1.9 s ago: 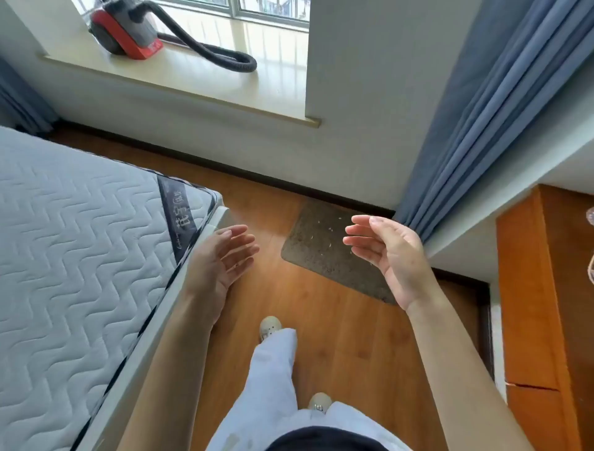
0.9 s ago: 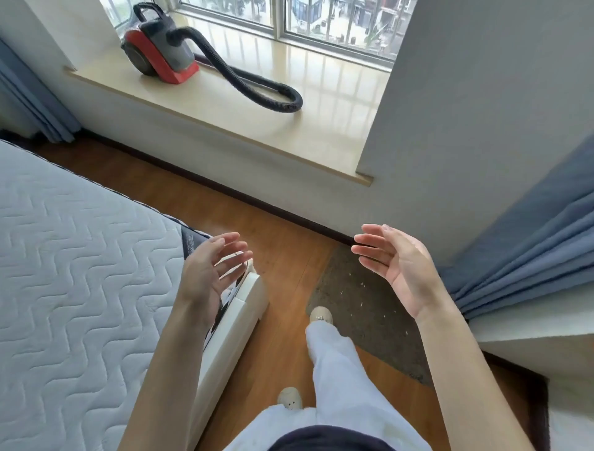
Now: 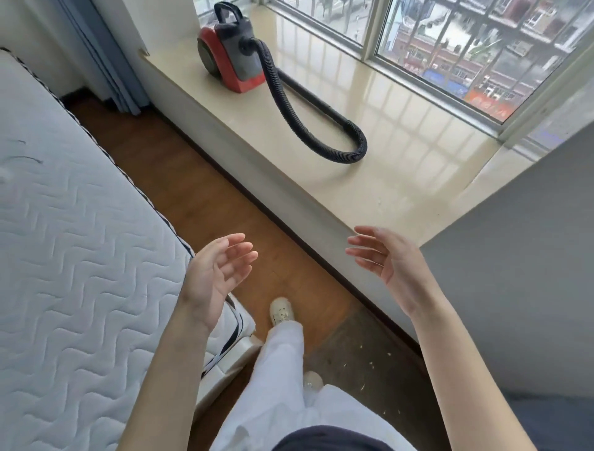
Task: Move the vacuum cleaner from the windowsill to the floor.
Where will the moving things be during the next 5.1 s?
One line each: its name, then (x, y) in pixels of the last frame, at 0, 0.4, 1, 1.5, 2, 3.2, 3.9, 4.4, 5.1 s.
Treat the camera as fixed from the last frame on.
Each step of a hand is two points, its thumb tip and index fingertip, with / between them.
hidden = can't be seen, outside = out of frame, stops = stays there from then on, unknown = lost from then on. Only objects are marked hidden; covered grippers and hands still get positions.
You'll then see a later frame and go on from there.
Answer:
black vacuum wand with floor nozzle: (311, 98) (311, 98) (311, 98) (311, 98) (311, 98) (311, 98) (311, 98) (311, 98) (265, 76)
left hand: (226, 240)/(245, 237) (201, 145)/(217, 141) (154, 87)/(166, 81) (124, 31)/(135, 24) outside outside outside/(218, 10) outside/(236, 12) (233, 10)/(236, 12)
right hand: (372, 228)/(354, 230) (310, 128)/(296, 132) (248, 58)/(236, 61) (204, 12)/(196, 15) outside outside outside (259, 23)/(261, 19) (265, 64)/(269, 59)

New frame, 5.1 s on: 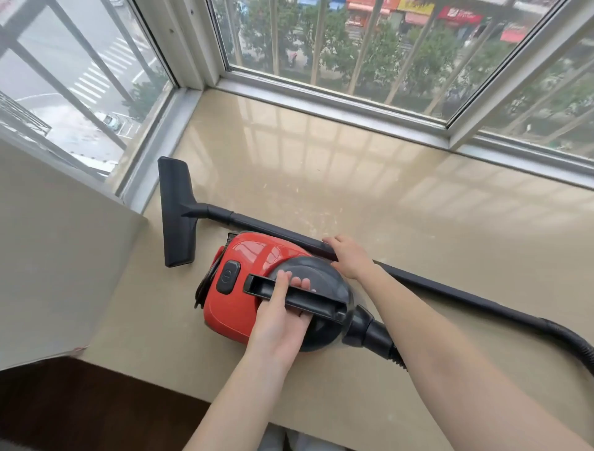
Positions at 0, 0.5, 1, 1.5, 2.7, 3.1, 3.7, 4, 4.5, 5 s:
red and grey vacuum cleaner: (277, 293) (277, 293) (278, 290) (280, 296) (317, 347) (351, 366) outside outside outside outside
black vacuum wand with floor nozzle: (306, 243) (309, 243) (308, 235) (301, 213) (355, 264) (400, 283) (543, 407) outside outside outside
left hand: (287, 270)/(296, 270) (288, 273)/(296, 272) (286, 269)/(297, 274) (293, 275)/(302, 283) (344, 336)/(347, 355) (403, 374)/(400, 395) outside outside outside outside
right hand: (332, 260)/(324, 237) (347, 257)/(343, 248) (348, 266)/(350, 254) (361, 277)/(371, 265) (408, 379)/(423, 380) (454, 436)/(463, 417) outside outside outside outside

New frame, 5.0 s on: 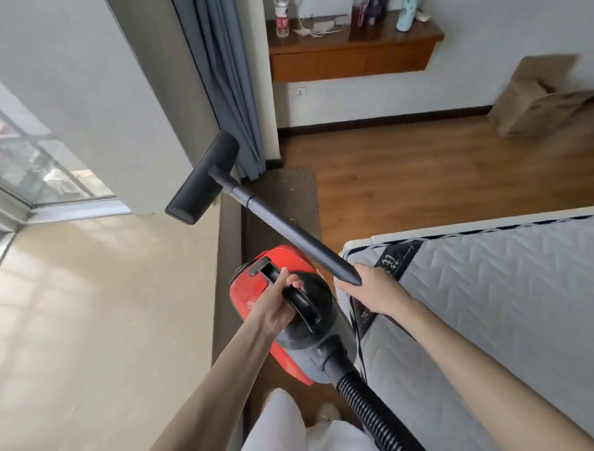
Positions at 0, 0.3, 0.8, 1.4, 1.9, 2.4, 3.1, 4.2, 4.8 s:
red and grey vacuum cleaner: (291, 312) (298, 263) (286, 197) (301, 149) (298, 125) (297, 106) (347, 97) (354, 89) (362, 87)
black vacuum wand with floor nozzle: (292, 232) (314, 201) (314, 151) (314, 117) (313, 99) (313, 82) (349, 76) (348, 80) (353, 81)
left hand: (287, 267)/(283, 278) (300, 225)/(297, 228) (294, 169)/(289, 170) (300, 131)/(296, 128) (299, 109)/(295, 105) (299, 94)/(295, 90) (339, 90)/(336, 85) (347, 88)/(348, 83) (356, 88)/(358, 83)
right hand: (335, 281)/(358, 286) (341, 243)/(361, 249) (334, 188)/(350, 198) (335, 139)/(348, 146) (332, 117)/(344, 119) (330, 99)/(338, 101) (373, 87)/(382, 87) (375, 80)/(382, 78) (378, 77)/(378, 79)

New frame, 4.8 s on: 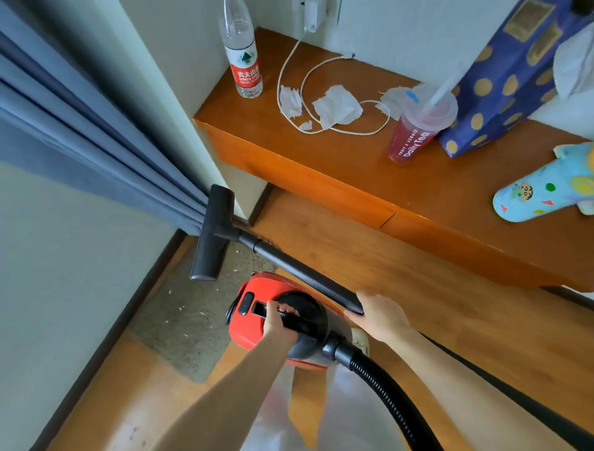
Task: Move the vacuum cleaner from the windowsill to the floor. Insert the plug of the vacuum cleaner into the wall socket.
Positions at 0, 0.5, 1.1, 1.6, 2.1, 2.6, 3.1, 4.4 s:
red and grey vacuum cleaner: (286, 319) (326, 309) (320, 296) (317, 295) (319, 291) stops
black vacuum wand with floor nozzle: (302, 272) (331, 264) (327, 261) (323, 258) (321, 258) (322, 261) (319, 258) (326, 258)
left hand: (284, 303)/(281, 309) (327, 297)/(328, 299) (320, 286)/(322, 289) (320, 288)/(320, 289) (321, 283)/(321, 285) (325, 280)/(325, 282) (331, 283)/(331, 284) (308, 250)/(312, 245)
right hand: (344, 307)/(357, 294) (372, 291)/(388, 290) (358, 278)/(363, 266) (352, 276)/(358, 268) (350, 277)/(357, 270) (349, 276)/(358, 272) (348, 273)/(354, 265) (341, 266)/(344, 260)

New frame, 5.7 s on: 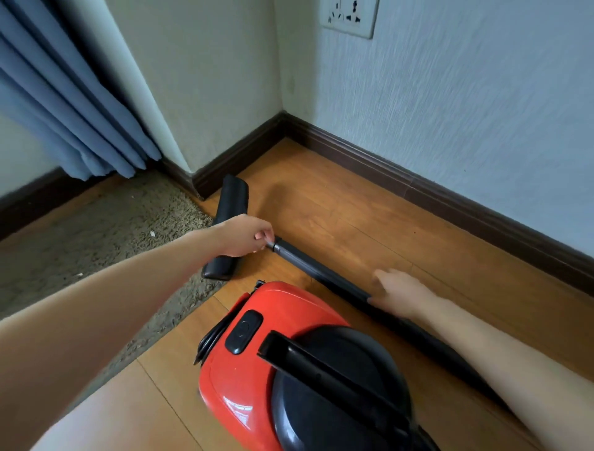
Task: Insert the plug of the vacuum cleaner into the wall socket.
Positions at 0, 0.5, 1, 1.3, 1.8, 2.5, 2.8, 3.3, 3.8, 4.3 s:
black power plug with cord: (258, 285) (258, 285) (257, 287) (250, 269) (201, 251) (191, 196) (194, 158) (207, 99) (272, 89) (340, 67)
left hand: (265, 240)/(273, 242) (218, 270)/(227, 270) (253, 270)/(252, 285) (252, 269)/(256, 279) (216, 263)/(222, 265) (210, 208)/(218, 205) (213, 171)/(221, 168) (233, 125)/(242, 119) (294, 119)/(296, 117) (332, 103)/(347, 111)
right hand: (364, 299)/(371, 283) (258, 244)/(251, 247) (252, 276)/(261, 284) (253, 269)/(247, 262) (212, 239)/(210, 241) (207, 257)/(207, 238) (200, 240)/(193, 238) (241, 180)/(233, 186) (305, 166)/(299, 179) (320, 158)/(312, 161)

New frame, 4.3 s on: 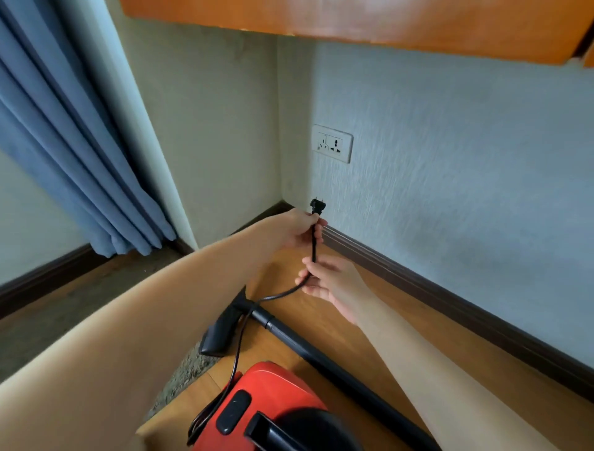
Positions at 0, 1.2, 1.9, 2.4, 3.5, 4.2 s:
black vacuum wand with floor nozzle: (320, 361) (320, 361) (320, 361) (320, 361) (319, 328) (318, 324)
black power plug with cord: (317, 206) (322, 179) (325, 165) (322, 175) (318, 184) (317, 170)
left hand: (316, 217)/(326, 225) (327, 196)/(333, 197) (331, 176)/(334, 184) (324, 183)/(327, 192) (320, 192)/(324, 201) (318, 180)/(322, 184)
right hand: (304, 264)/(298, 264) (312, 226)/(304, 227) (313, 209)/(306, 212) (305, 305)/(305, 292) (319, 328)/(321, 319) (308, 263)/(313, 261)

